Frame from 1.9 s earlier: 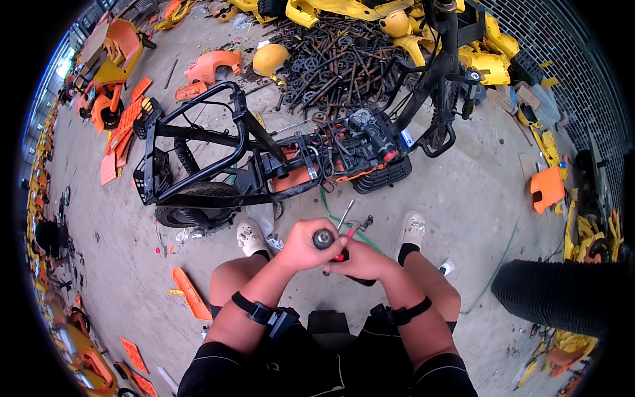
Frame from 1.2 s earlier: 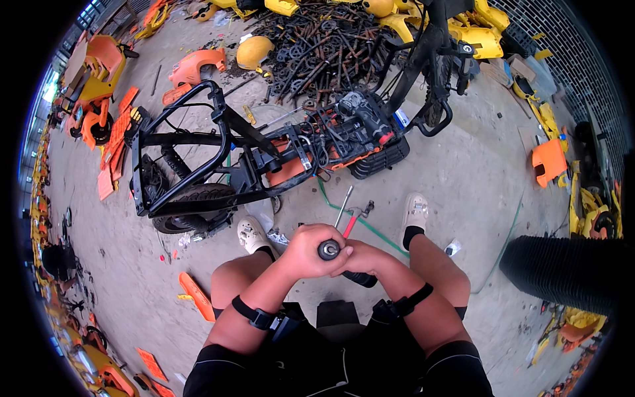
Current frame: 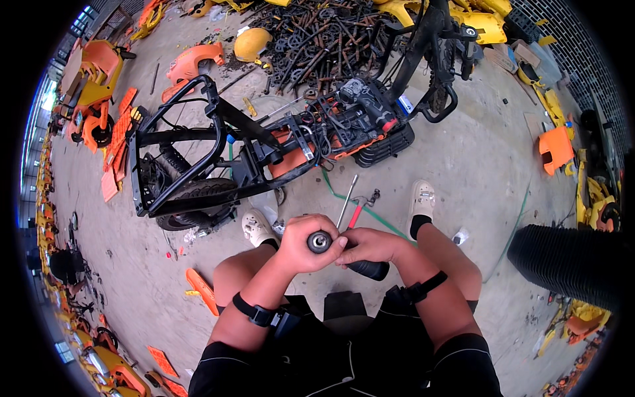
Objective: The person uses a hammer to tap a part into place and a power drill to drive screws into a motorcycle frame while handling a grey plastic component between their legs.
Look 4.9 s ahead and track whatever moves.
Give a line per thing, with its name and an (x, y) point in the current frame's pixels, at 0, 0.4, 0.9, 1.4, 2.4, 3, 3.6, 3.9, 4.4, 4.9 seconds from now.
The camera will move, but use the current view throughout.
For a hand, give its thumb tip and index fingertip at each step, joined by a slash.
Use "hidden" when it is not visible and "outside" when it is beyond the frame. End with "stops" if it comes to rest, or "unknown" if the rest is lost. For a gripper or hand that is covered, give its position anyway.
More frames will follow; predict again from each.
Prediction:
blue cordless drill: (329, 248) (328, 250) (333, 252) (344, 252) (350, 261) (368, 258) (314, 226) (329, 241) (359, 243) (387, 248)
left hand: (344, 240)/(335, 239) (343, 242)/(333, 241) (347, 242)/(335, 241) (352, 240)/(344, 233) (366, 234)/(358, 227) (373, 245)/(366, 236) (325, 194)/(321, 198) (321, 191)/(328, 202) (352, 255)/(343, 206) (342, 246)/(348, 219)
right hand: (335, 259)/(336, 260) (334, 260)/(333, 261) (332, 265)/(331, 268) (336, 261)/(330, 261) (371, 218)/(370, 209) (379, 241)/(381, 236) (355, 237)/(338, 208) (355, 239)/(349, 214) (363, 234)/(371, 209) (363, 269)/(361, 246)

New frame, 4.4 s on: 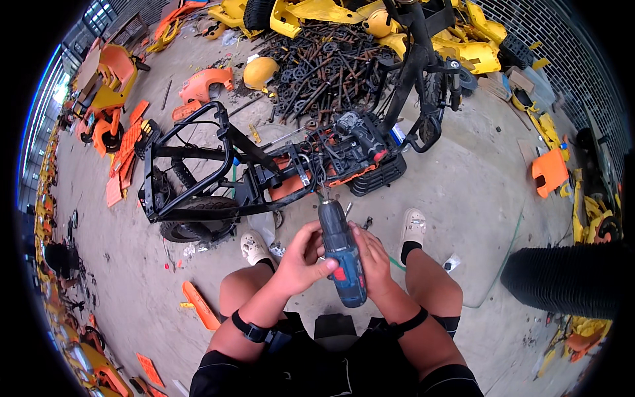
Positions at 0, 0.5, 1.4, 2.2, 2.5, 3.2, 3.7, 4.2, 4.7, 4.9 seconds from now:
blue cordless drill: (343, 256) (372, 263) (341, 291) (336, 232) (337, 231) (328, 226) (324, 223) (324, 220) (337, 241) (302, 243)
left hand: (335, 265)/(330, 222) (326, 255)/(333, 233) (301, 236)/(300, 244) (192, 147)/(189, 141) (181, 138)/(185, 136) (184, 140)/(194, 147) (186, 139)/(196, 147) (184, 139)/(193, 146) (209, 165)/(201, 151) (324, 222)/(307, 191)
right hand: (349, 250)/(354, 227) (347, 282)/(346, 260) (347, 298)/(348, 268) (350, 229)/(339, 225) (356, 228)/(345, 224) (345, 220)/(337, 218) (342, 215)/(336, 215) (343, 213)/(338, 213) (356, 240)/(344, 228) (336, 242)/(313, 231)

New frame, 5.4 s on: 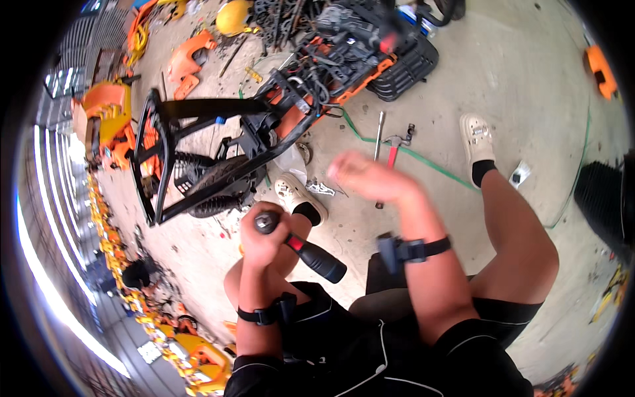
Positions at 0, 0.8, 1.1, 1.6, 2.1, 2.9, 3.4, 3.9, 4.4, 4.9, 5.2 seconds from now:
blue cordless drill: (288, 238) (371, 223) (379, 202) (376, 199) (351, 202) (322, 206) stops
grey and black impact driver with red trim: (354, 26) (354, 26) (354, 26) (354, 26) (354, 26) (352, 23) (383, 127) (366, 141) (358, 136) stops
left hand: (286, 217)/(280, 214) (385, 249)/(384, 236) (379, 239)/(376, 226) (389, 226)/(385, 213) (326, 207)/(313, 171) (319, 199)/(314, 175) (333, 200)/(328, 177) (158, 190)/(150, 178) (147, 158)/(158, 154) stops
right hand: (330, 170)/(330, 171) (397, 272)/(408, 272) (410, 259)/(424, 258) (400, 247)/(421, 236) (372, 219)/(374, 213) (367, 38)/(378, 22) (365, 124)/(374, 101) (359, 135)/(355, 135) (351, 130)/(346, 130) stops

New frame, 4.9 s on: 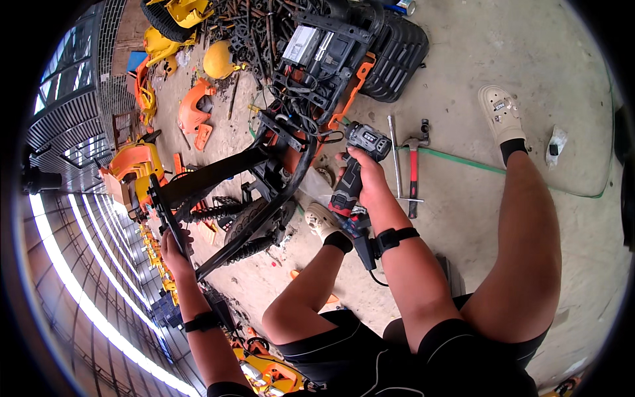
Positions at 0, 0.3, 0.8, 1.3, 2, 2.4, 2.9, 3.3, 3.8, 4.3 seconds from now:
grey and black impact driver with red trim: (361, 153) (363, 152) (360, 154) (359, 155) (360, 155) (363, 154) (361, 156) (366, 151) (369, 149) (372, 146)
left hand: (168, 233)/(179, 223) (169, 233)/(178, 225) (170, 231)/(180, 219) (169, 232)/(181, 220) (167, 234)/(179, 224) (169, 234)/(179, 225) (183, 254)/(169, 247) (324, 144)/(326, 143) (325, 134)/(331, 140) (329, 122)/(338, 123)

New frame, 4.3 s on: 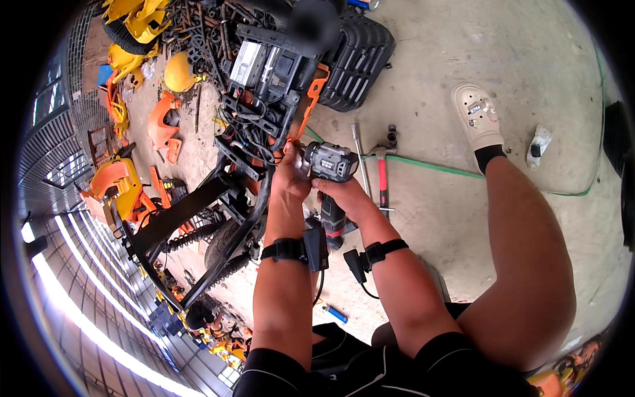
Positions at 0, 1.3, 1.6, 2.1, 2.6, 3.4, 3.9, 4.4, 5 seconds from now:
grey and black impact driver with red trim: (330, 171) (357, 125) (357, 124) (359, 119) (358, 119) (355, 122) (357, 125) stops
left hand: (287, 142)/(296, 141) (144, 274)/(147, 269) (149, 270)/(152, 259) (144, 269)/(154, 268) (143, 269)/(152, 268) (141, 270)/(150, 270) (141, 272)/(150, 272) (141, 273)/(149, 269) (167, 235)/(171, 222)
right hand: (314, 184)/(313, 180) (338, 131)/(336, 125) (337, 130)/(335, 124) (340, 122)/(334, 120) (338, 132)/(335, 123) (335, 127)/(330, 122) (337, 128)/(332, 122) (339, 129)/(337, 127) (341, 132)/(337, 125)

